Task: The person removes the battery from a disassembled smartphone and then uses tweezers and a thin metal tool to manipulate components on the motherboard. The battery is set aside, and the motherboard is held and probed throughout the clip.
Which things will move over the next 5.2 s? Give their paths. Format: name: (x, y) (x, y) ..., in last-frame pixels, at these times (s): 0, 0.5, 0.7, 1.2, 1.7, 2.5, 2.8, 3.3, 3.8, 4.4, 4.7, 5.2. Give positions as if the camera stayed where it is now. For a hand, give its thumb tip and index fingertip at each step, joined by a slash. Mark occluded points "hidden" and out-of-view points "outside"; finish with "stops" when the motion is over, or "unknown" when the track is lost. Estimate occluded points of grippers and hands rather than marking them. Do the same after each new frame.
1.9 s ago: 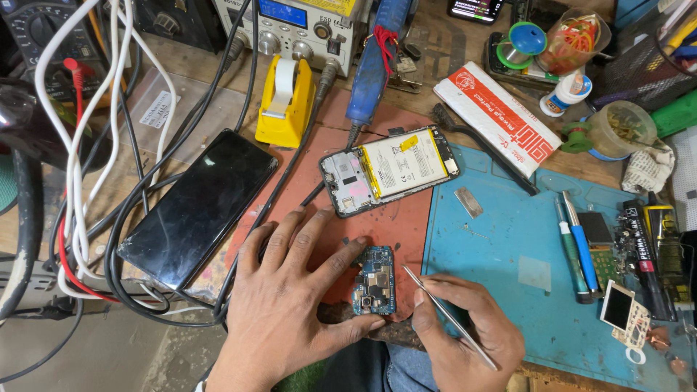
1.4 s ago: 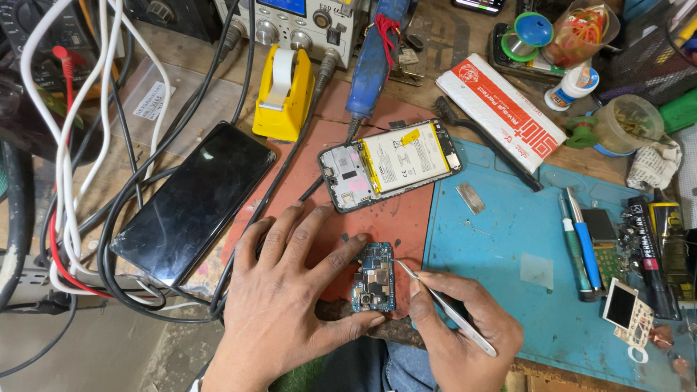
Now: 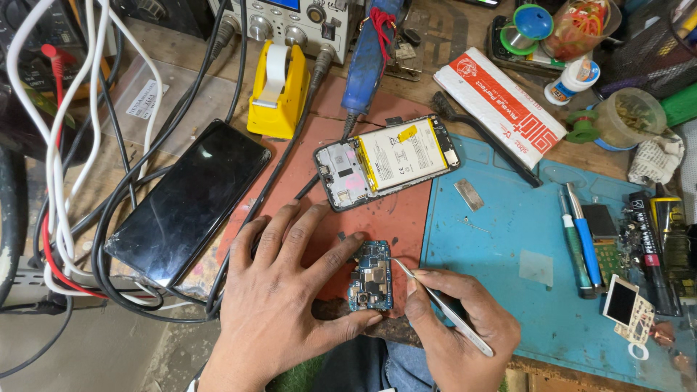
curved metal tweezers: (444, 307) (443, 306) (443, 306) (444, 308) (443, 306) (442, 307) (442, 309) (440, 308) (463, 274) (448, 255) stops
right hand: (413, 292)/(423, 273) (411, 294)/(424, 274) (410, 292)/(423, 273) (409, 294)/(423, 274) (409, 294)/(422, 272) (407, 294)/(420, 270) (406, 296)/(420, 272) (406, 296)/(419, 270) (426, 293)/(448, 258) (496, 184)/(542, 123) (460, 224)/(501, 165) (445, 291)/(465, 266)

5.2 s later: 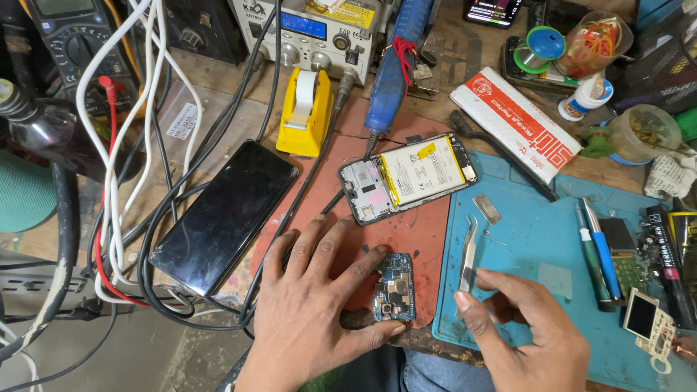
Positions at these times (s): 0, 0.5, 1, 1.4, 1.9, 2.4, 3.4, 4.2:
blue phone motherboard: (394, 289) (393, 288) (388, 293) (378, 293) (376, 291) (370, 279) (381, 278) (390, 277)
curved metal tweezers: (468, 265) (468, 265) (495, 285) (518, 309) (511, 322) (513, 326) (498, 333) (452, 352)
left hand: (399, 329)/(380, 249) (399, 332)/(377, 251) (396, 334)/(368, 253) (379, 336)/(361, 250) (382, 340)/(356, 237) (364, 319)/(357, 248) (368, 314)/(363, 254) (370, 315)/(352, 267)
right hand: (463, 302)/(482, 278) (444, 293)/(486, 265) (483, 296)/(504, 285) (502, 302)/(514, 291) (459, 295)/(465, 281) (456, 293)/(462, 281) (456, 305)/(466, 287) (416, 338)/(432, 317)

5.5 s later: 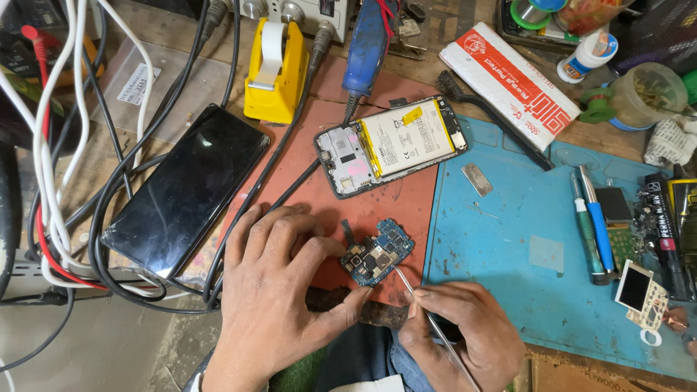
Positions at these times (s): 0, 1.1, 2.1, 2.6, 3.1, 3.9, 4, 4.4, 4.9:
curved metal tweezers: (438, 329) (443, 326) (447, 330) (438, 335) (468, 322) (473, 322) (473, 322) (445, 328) (452, 332)
left hand: (361, 292)/(334, 249) (361, 294)/(335, 250) (361, 295)/(334, 253) (367, 293)/(337, 251) (369, 301)/(340, 250) (369, 302)/(338, 249) (372, 301)/(343, 250) (370, 303)/(363, 276) (371, 311)/(363, 286)
right hand: (407, 316)/(423, 292) (411, 316)/(426, 285) (416, 319)/(421, 290) (405, 330)/(402, 303) (433, 308)/(437, 286) (440, 304)/(446, 285) (442, 304)/(447, 287) (419, 326)/(423, 298) (428, 325)/(429, 301)

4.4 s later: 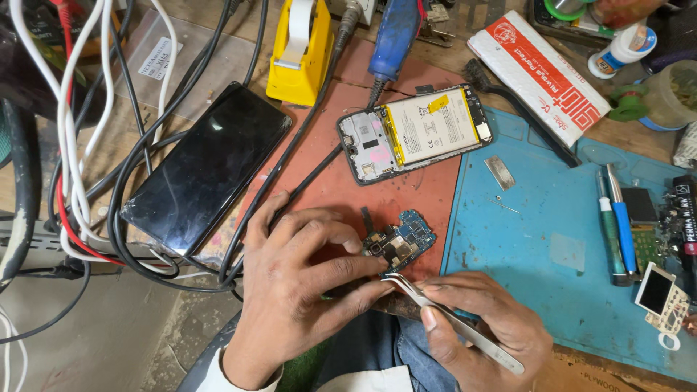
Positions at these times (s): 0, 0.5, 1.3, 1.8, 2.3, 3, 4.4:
curved metal tweezers: (456, 321) (463, 326) (465, 325) (463, 325) (451, 342) (501, 317) (471, 327)
left hand: (383, 292)/(377, 266) (384, 300)/(377, 275) (388, 292)/(366, 231) (385, 290)/(367, 238) (379, 311)/(373, 294) (402, 302)/(369, 212) (383, 281)/(364, 231)
right hand: (430, 318)/(435, 291) (439, 318)/(440, 294) (430, 306)/(443, 287) (424, 310)/(440, 290) (419, 325)/(428, 312) (499, 310)/(492, 289) (432, 292)/(459, 278)

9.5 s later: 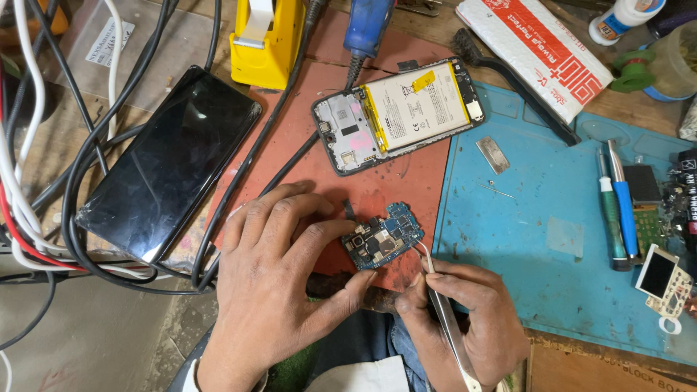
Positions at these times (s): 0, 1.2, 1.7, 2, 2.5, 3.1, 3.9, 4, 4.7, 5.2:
curved metal tweezers: (449, 319) (446, 318) (446, 318) (444, 315) (446, 314) (467, 318) (567, 266) stops
thin metal pin: (503, 193) (503, 193) (503, 193) (503, 193) (503, 193) (503, 193) (503, 193) (503, 193) (503, 183) (497, 219)
right hand: (410, 277)/(438, 275) (407, 276)/(439, 269) (411, 272)/(442, 273) (410, 273)/(438, 270) (412, 274)/(443, 271) (438, 280)/(475, 272) (525, 214)/(568, 155) (520, 207)/(546, 130) (516, 197)/(505, 135) (506, 202)/(499, 140)

